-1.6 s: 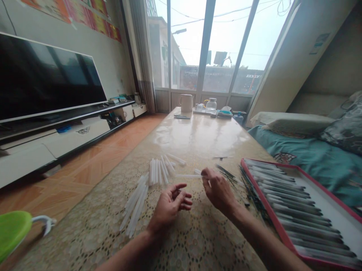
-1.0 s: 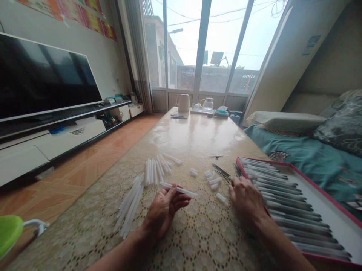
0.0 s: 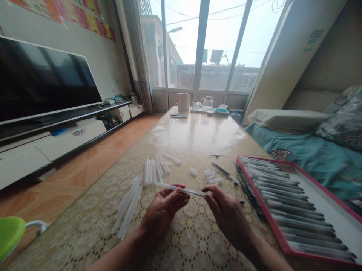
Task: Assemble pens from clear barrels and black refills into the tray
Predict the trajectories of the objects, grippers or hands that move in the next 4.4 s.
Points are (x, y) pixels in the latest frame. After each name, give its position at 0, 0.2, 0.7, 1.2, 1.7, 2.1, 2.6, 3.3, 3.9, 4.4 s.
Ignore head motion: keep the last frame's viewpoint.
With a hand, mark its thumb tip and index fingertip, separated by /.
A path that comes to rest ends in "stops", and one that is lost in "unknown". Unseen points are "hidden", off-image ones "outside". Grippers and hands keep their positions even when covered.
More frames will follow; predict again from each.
clear pen barrel: (176, 188) (181, 192) (173, 187) (176, 189) (180, 191) (180, 192) (181, 193) (182, 193) (184, 197) (228, 166)
small black end plug: hidden hidden hidden (207, 190) (201, 196) (202, 197) (203, 198) (203, 199) hidden hidden
left hand: (181, 190)/(182, 188) (182, 191)/(182, 190) (176, 188)/(174, 185) (182, 190)/(179, 187) (185, 192)/(185, 191) (187, 194)/(186, 193) (187, 194)/(187, 192) (187, 194)/(187, 193) (193, 200)/(192, 196) (210, 208)/(221, 206)
right hand: (207, 197)/(202, 196) (217, 188)/(208, 186) (238, 184)/(234, 183) (207, 193)/(207, 192) (201, 199)/(201, 198) (202, 196)/(202, 204) (204, 196)/(204, 210) (204, 198)/(204, 212) (201, 204)/(199, 205) (232, 178)/(229, 182)

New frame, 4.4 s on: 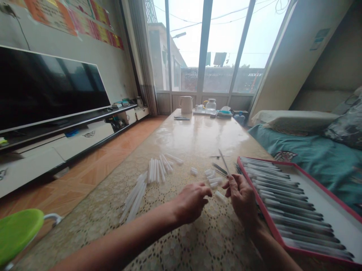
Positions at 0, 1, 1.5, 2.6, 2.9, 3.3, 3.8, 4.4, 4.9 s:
clear pen barrel: (226, 165) (198, 188) (195, 196) (236, 172) hidden hidden hidden hidden hidden
clear pen cap: (221, 196) (181, 187) (185, 193) (226, 168) hidden hidden hidden hidden hidden
clear pen barrel: (173, 157) (173, 157) (173, 157) (173, 157) (173, 157) (173, 157) (173, 157) (178, 161) (177, 183)
left hand: (208, 203)/(218, 202) (185, 188)/(185, 187) (185, 190)/(184, 196) (186, 187)/(186, 181) (190, 189)/(190, 187) (190, 189)/(190, 188) (186, 188)/(185, 188) (177, 181)/(176, 182) (181, 183)/(185, 183)
right hand: (229, 177)/(227, 180) (217, 194)/(215, 196) (205, 201)/(204, 202) (246, 179)/(241, 177) (297, 209)/(292, 207) (295, 209)/(291, 206) (214, 176)/(211, 175) (190, 162)/(188, 163) (221, 176)/(219, 178)

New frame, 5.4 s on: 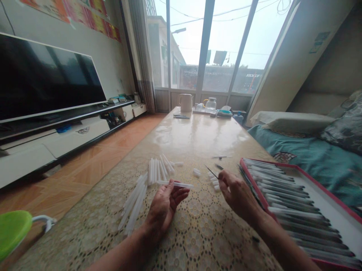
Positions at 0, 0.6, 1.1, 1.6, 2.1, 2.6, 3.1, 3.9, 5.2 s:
clear pen barrel: (175, 184) (175, 183) (184, 188) (182, 188) (185, 188) (186, 189) (186, 190) (187, 191) (228, 167)
black ink refill: (214, 174) (203, 189) (201, 191) hidden hidden hidden hidden hidden hidden
small black end plug: hidden hidden hidden (235, 196) (208, 192) (207, 193) (208, 194) (209, 196) hidden
left hand: (176, 181)/(178, 183) (175, 180)/(178, 183) (186, 188)/(190, 189) (184, 187)/(186, 186) (189, 188)/(191, 189) (190, 190)/(191, 190) (191, 191)/(193, 191) (191, 191)/(194, 191) (199, 177)/(203, 181)
right hand: (223, 181)/(221, 184) (215, 194)/(215, 200) (224, 185)/(217, 190) (235, 198)/(232, 199) (207, 195)/(208, 196) (206, 195)/(207, 199) (206, 194)/(207, 205) (207, 192)/(208, 207) (228, 177)/(226, 180)

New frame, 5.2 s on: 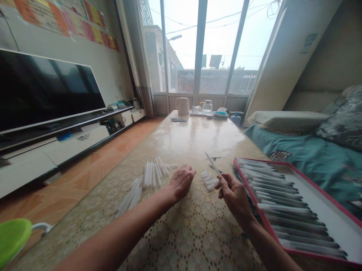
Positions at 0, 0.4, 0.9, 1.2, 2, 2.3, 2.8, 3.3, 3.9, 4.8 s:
clear pen barrel: (214, 166) (205, 172) (193, 189) (190, 190) (193, 201) (198, 190) (262, 160) hidden hidden hidden
clear pen cap: hidden (190, 172) (173, 185) (177, 188) (185, 198) (189, 186) hidden hidden hidden hidden
clear pen barrel: hidden hidden hidden hidden hidden (162, 165) (162, 165) (162, 165) (160, 166) (168, 184)
left hand: (192, 177)/(196, 182) (188, 180)/(190, 180) (173, 184)/(171, 183) (177, 186)/(175, 186) (185, 197)/(182, 197) (186, 194)/(183, 184) (184, 190)/(182, 183) (180, 190)/(179, 187) (157, 179)/(155, 177) (174, 185)/(173, 185)
right hand: (218, 176)/(217, 180) (213, 181)/(211, 181) (209, 198)/(210, 200) (205, 197)/(204, 199) (197, 204)/(200, 216) (205, 196)/(206, 203) (270, 169)/(267, 169) (229, 168)/(226, 169) (171, 173)/(172, 172) (231, 186)/(231, 188)

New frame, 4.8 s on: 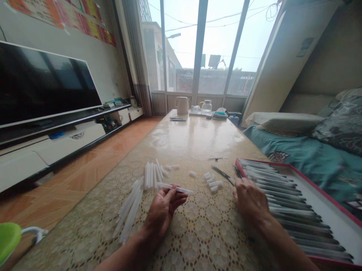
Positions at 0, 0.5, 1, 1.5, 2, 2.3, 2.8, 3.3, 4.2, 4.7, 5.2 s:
clear pen barrel: (175, 187) (170, 187) (184, 193) (177, 188) (181, 191) (181, 191) (182, 192) (184, 193) stops
black ink refill: (231, 181) (203, 194) (198, 198) hidden hidden hidden hidden hidden hidden hidden hidden
small black end plug: (252, 240) (252, 240) (252, 240) (228, 217) (206, 196) (203, 193) (204, 195) (203, 197) (204, 199) stops
left hand: (178, 188)/(177, 188) (175, 187)/(173, 188) (186, 195)/(186, 194) (178, 190)/(177, 187) (184, 192)/(182, 190) (185, 192)/(183, 189) (185, 193)/(184, 191) (186, 193)/(186, 192) (188, 195)/(188, 194) stops
right hand: (235, 188)/(234, 190) (212, 199)/(213, 205) (219, 194)/(217, 202) (249, 227)/(242, 227) (207, 195)/(206, 198) (206, 197)/(201, 195) (205, 197)/(203, 194) (203, 196)/(203, 202) (205, 198)/(206, 211) stops

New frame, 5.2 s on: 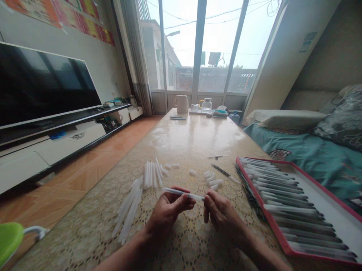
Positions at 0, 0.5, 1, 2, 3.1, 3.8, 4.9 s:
clear pen barrel: (183, 193) (184, 196) (214, 171) (203, 192) (196, 200) (202, 198) hidden
clear pen cap: (193, 172) (193, 172) (188, 177) (178, 187) (185, 197) (190, 195) hidden
left hand: (188, 195)/(188, 193) (192, 199)/(193, 197) (195, 187)/(200, 181) (176, 189)/(175, 188) (184, 196)/(183, 195) (189, 200)/(188, 189) (173, 191)/(172, 187)
right hand: (204, 197)/(206, 211) (202, 200)/(199, 201) (222, 183)/(218, 186) (216, 199)/(211, 196) (204, 205)/(206, 210) (215, 199)/(214, 209) (215, 185)/(210, 184)

